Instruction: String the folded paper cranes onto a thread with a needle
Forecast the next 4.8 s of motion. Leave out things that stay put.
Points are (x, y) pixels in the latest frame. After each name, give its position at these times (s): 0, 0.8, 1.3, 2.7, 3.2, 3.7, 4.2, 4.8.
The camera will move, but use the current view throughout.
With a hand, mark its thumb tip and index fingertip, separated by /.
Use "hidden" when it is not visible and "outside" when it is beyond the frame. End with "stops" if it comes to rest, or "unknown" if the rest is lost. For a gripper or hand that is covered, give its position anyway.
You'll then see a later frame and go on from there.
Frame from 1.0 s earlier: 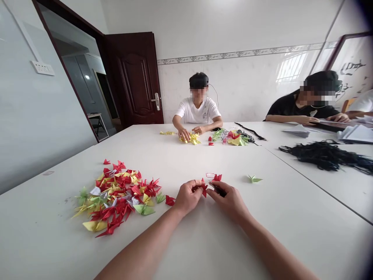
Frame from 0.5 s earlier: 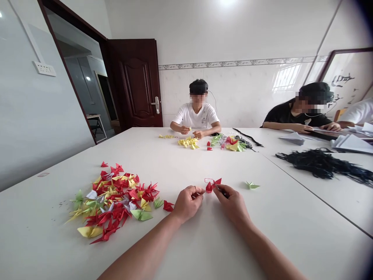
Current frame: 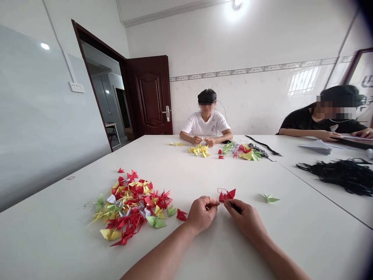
black-handled needle tool: (234, 206) (233, 209) (233, 208) (231, 208) (231, 209) (231, 208) (230, 210) (236, 215)
left hand: (217, 207)/(221, 205) (217, 208)/(221, 206) (217, 208)/(222, 206) (218, 207)/(222, 205) (219, 206)/(223, 205) (220, 205)/(223, 205) (220, 207)/(224, 206) (216, 216)/(223, 213)
right hand: (225, 203)/(225, 208) (224, 205)/(224, 210) (224, 205)/(223, 210) (224, 206)/(227, 214) (224, 206)/(226, 214) (225, 206)/(225, 212) (225, 208)/(225, 215) (225, 210)/(225, 218)

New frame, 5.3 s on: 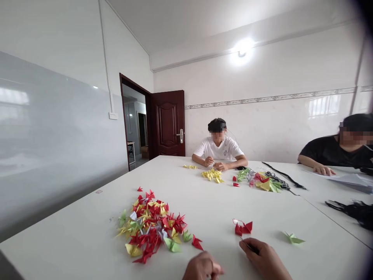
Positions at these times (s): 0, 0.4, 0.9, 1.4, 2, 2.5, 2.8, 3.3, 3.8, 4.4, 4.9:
black-handled needle tool: (253, 248) (254, 243) (250, 242) (239, 243) (239, 245) (239, 245) (238, 245) (238, 245) (237, 244) (240, 245) (240, 248)
red paper crane: (197, 243) (197, 243) (216, 237) (222, 230) (224, 235) (225, 236) (224, 237) (224, 236) (221, 235) (223, 235) (227, 243)
left hand: (223, 270)/(226, 276) (190, 237)/(196, 229) (212, 232)/(218, 226) (217, 226)/(216, 216) (220, 232)/(221, 222) (221, 233)/(223, 224) (221, 233)/(223, 224) (221, 232)/(223, 224) (219, 233)/(222, 223) (220, 233)/(223, 224) (224, 238)/(226, 226)
right hand: (240, 238)/(243, 250) (245, 242)/(246, 250) (239, 240)/(243, 248) (231, 240)/(231, 247) (230, 240)/(231, 248) (231, 241)/(230, 248) (230, 241)/(230, 249) (231, 241)/(238, 256) (232, 241)/(234, 253) (232, 241)/(232, 250) (231, 245)/(230, 247)

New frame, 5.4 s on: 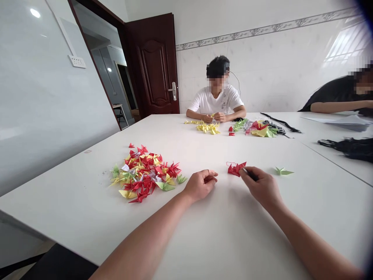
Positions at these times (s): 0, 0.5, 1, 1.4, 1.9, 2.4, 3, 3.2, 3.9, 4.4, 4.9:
black-handled needle tool: (251, 174) (255, 172) (257, 173) (255, 172) (254, 172) (240, 178) (230, 188) (230, 189) stops
red paper crane: hidden (174, 170) (177, 171) (179, 171) (183, 161) (213, 176) (215, 187) (215, 188) stops
left hand: (215, 182)/(218, 176) (213, 181)/(218, 177) (170, 170)/(177, 166) (173, 178)/(178, 182) (181, 162)/(187, 162) (209, 180)/(216, 179) (213, 189)/(218, 178) (213, 188)/(218, 183) (214, 191)/(221, 186) stops
right hand: (240, 172)/(241, 176) (246, 171)/(246, 174) (245, 171)/(246, 174) (246, 170)/(246, 175) (245, 171)/(244, 175) (229, 176)/(229, 176) (220, 188)/(218, 191) (220, 189)/(222, 196) (220, 190)/(232, 201) stops

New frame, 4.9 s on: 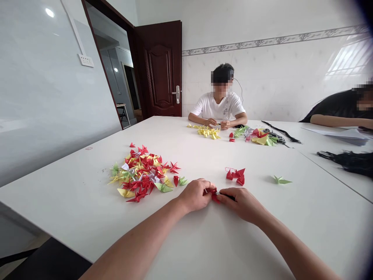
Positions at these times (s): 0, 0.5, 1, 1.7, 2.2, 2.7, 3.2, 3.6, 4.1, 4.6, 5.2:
black-handled needle tool: (226, 196) (226, 195) (226, 196) (227, 196) (229, 191) (244, 181) (249, 180) (242, 183) (226, 197) stops
red paper crane: (214, 194) (214, 194) (214, 194) (214, 194) (217, 194) (233, 180) (237, 186) (232, 186) stops
red paper crane: (176, 180) (176, 180) (176, 180) (176, 180) (176, 180) (176, 180) (177, 177) (206, 184) (212, 195) stops
left hand: (211, 195)/(219, 193) (211, 195)/(219, 193) (211, 195)/(218, 191) (212, 195)/(218, 192) (215, 196)/(218, 179) (179, 166)/(184, 162) (174, 175)/(178, 177) (204, 181)/(208, 182) (211, 194)/(215, 187) (209, 196)/(215, 183) (210, 196)/(214, 184)
right hand: (218, 195)/(229, 206) (218, 195)/(227, 207) (218, 194)/(227, 207) (218, 195)/(227, 207) (219, 191)/(217, 192) (235, 180)/(235, 184) (240, 178)/(241, 181) (231, 179)/(232, 175) (216, 195)/(214, 198) (216, 195)/(219, 206) (216, 195)/(217, 204)

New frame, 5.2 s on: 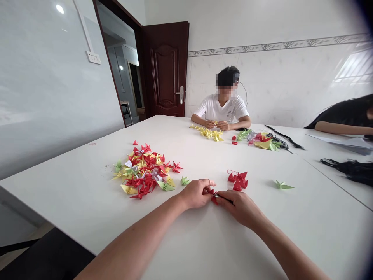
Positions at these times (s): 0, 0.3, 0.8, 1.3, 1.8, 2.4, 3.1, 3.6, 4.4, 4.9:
black-handled needle tool: (225, 199) (228, 199) (227, 197) (243, 186) (244, 192) (233, 192) (228, 199) stops
red paper crane: (213, 197) (213, 196) (214, 197) (233, 186) (230, 185) (228, 182) stops
green paper crane: (185, 181) (185, 181) (185, 181) (185, 181) (185, 181) (193, 184) (212, 193) stops
yellow paper crane: hidden hidden hidden hidden hidden (188, 178) (179, 183) stops
left hand: (212, 197)/(216, 185) (211, 196)/(216, 185) (213, 196)/(218, 185) (191, 168)/(196, 165) (188, 175)/(186, 173) (190, 183)/(194, 181) (210, 194)/(213, 191) (209, 196)/(214, 192) stops
right hand: (217, 196)/(218, 205) (219, 195)/(221, 205) (217, 195)/(216, 197) (236, 182)/(235, 183) (233, 190)/(236, 199) (225, 194)/(224, 189) (220, 198)/(232, 209) (220, 199)/(232, 209) (220, 200)/(229, 210) (219, 200)/(229, 211)

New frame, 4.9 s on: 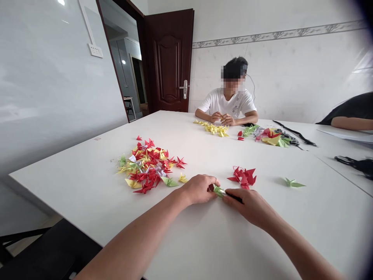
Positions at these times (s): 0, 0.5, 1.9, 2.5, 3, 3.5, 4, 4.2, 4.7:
black-handled needle tool: (234, 198) (233, 193) hidden (233, 189) (231, 189) (233, 191) (246, 183) (281, 177) (264, 169)
green paper crane: (219, 191) (220, 191) hidden (299, 192) stops
green paper crane: (170, 182) (170, 182) (184, 183) (217, 181) (217, 183) (216, 184) (231, 180) (268, 172) (255, 167)
left hand: (215, 195)/(220, 187) (218, 192)/(226, 190) (181, 175)/(180, 179) (217, 184)/(218, 178) (218, 185)/(220, 182) (216, 185)/(219, 175) (222, 189)/(222, 168) (220, 190)/(225, 180) (239, 221)/(244, 205)
right hand: (225, 196)/(235, 208) (224, 192)/(222, 196) unknown

